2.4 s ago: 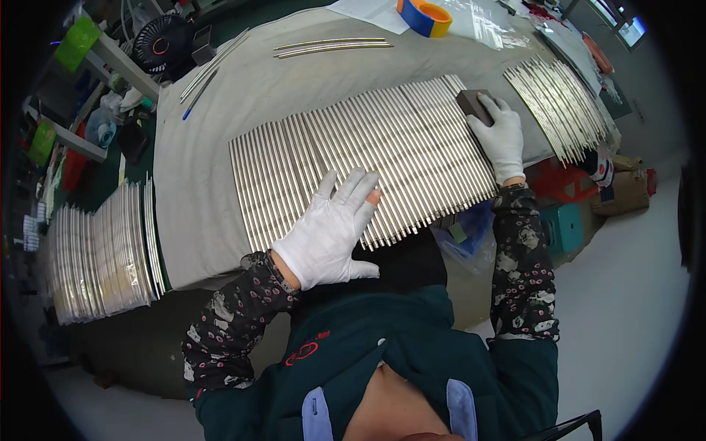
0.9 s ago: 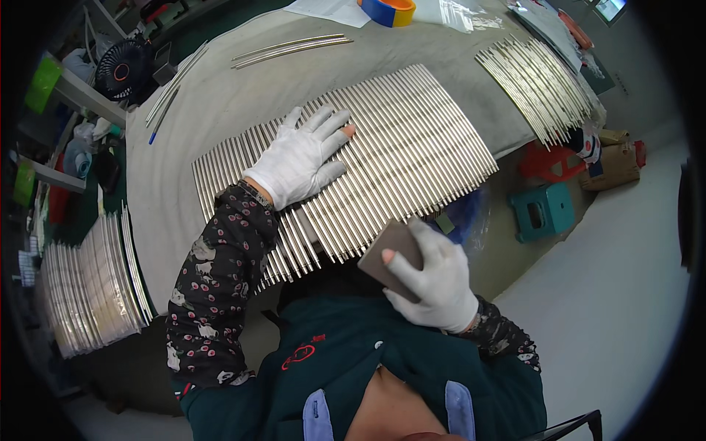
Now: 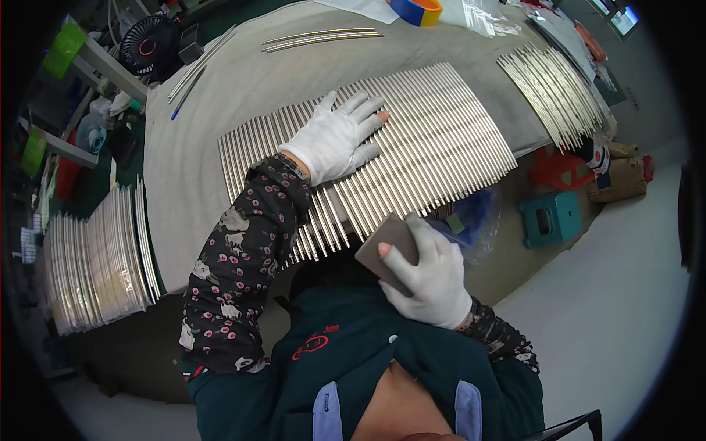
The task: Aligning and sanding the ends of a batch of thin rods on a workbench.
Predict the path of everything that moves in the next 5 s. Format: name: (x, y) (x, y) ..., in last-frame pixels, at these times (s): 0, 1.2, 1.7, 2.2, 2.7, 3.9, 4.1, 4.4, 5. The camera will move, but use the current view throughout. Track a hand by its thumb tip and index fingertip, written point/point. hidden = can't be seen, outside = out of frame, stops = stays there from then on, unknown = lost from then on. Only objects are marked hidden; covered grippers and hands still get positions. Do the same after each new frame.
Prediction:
brown sanding block: (389, 255) (421, 240) (480, 220) (402, 230) (352, 264) (326, 264) (464, 196) (496, 231) (481, 225)
wide row of thin metal rods: (366, 158) (369, 159) (369, 161) (366, 162) hidden (381, 159) (366, 162) (378, 158) (390, 154)
left hand: (375, 148)/(380, 113) (377, 147)/(385, 112) (303, 169)/(307, 113) (306, 173)/(313, 128) unknown
right hand: (392, 280)/(388, 241) (412, 266)/(414, 224) (466, 241)/(484, 200) (395, 254)/(396, 213) (366, 291)/(349, 251) (344, 291)/(321, 252) (451, 221)/(462, 181) (480, 250)/(498, 219) (463, 250)/(486, 211)

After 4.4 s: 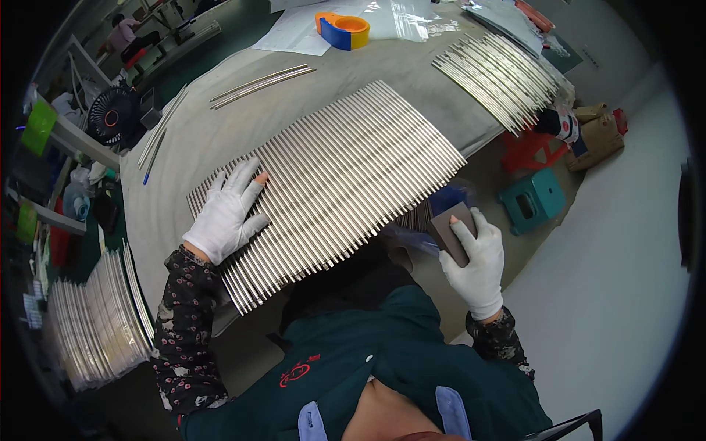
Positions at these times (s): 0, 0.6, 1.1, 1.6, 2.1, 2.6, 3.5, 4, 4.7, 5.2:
brown sanding block: (457, 233) (432, 233) (464, 198) (479, 213) (468, 190) (482, 180) (461, 149) (508, 196) (499, 199) (465, 178)
left hand: (266, 220)/(263, 174) (354, 203)/(356, 152) (364, 203)/(371, 159) (424, 165)/(430, 131) (440, 157)/(439, 131) (434, 156)/(435, 130) unknown
right hand: (446, 255)/(456, 221) (422, 260)/(432, 218) (452, 220)/(464, 184) (465, 238)/(480, 198) (459, 217)/(469, 178) (471, 202)/(485, 169) (460, 176)/(458, 138) (498, 222)/(505, 185) (497, 224)/(497, 189) (465, 208)/(462, 166)

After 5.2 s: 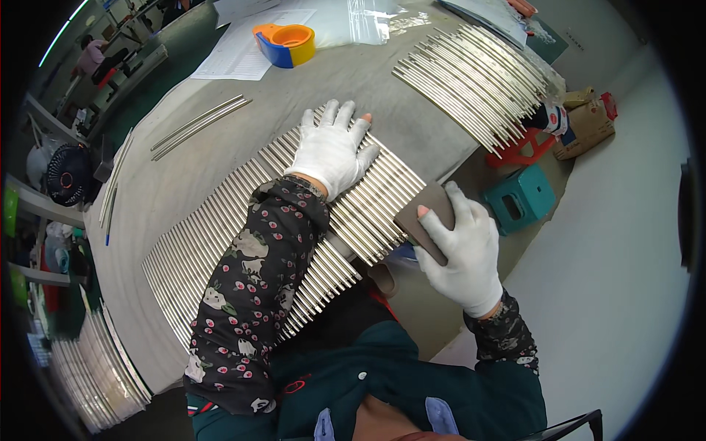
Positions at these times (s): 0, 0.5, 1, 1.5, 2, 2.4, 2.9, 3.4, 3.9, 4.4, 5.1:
brown sanding block: (427, 220) (471, 236) (419, 205) (434, 250) (442, 244) (447, 246) (413, 257) (439, 219) (412, 200) (429, 213) (435, 222)
right hand: (428, 251)/(423, 210) (464, 267)/(466, 230) (421, 231)/(415, 195) (428, 278)/(429, 243) (434, 271)/(437, 236) (438, 272)/(445, 237) (412, 281)/(413, 246) (431, 248)/(436, 208) (410, 226)/(406, 191) (432, 243)/(423, 206) (434, 251)/(432, 214)

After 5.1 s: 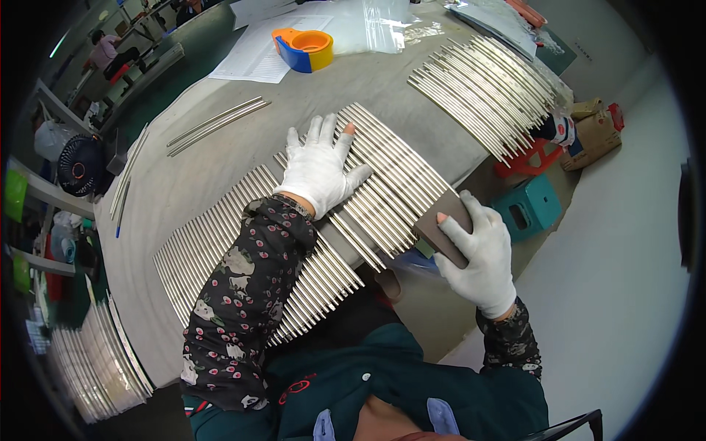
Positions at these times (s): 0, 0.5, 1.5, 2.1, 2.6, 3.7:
brown sanding block: (446, 227) (432, 215) (424, 269) (412, 222) (448, 254) (428, 249)
left hand: (365, 170)/(345, 126) (369, 166)/(348, 124) (352, 175)/(334, 133) (358, 174)/(339, 131) (356, 173)/(336, 131) (357, 192)/(336, 146)
right hand: (444, 255)/(443, 219) (432, 238)/(427, 203) (420, 297)/(420, 262) (409, 248)/(410, 210) (440, 280)/(444, 244) (422, 272)/(425, 236)

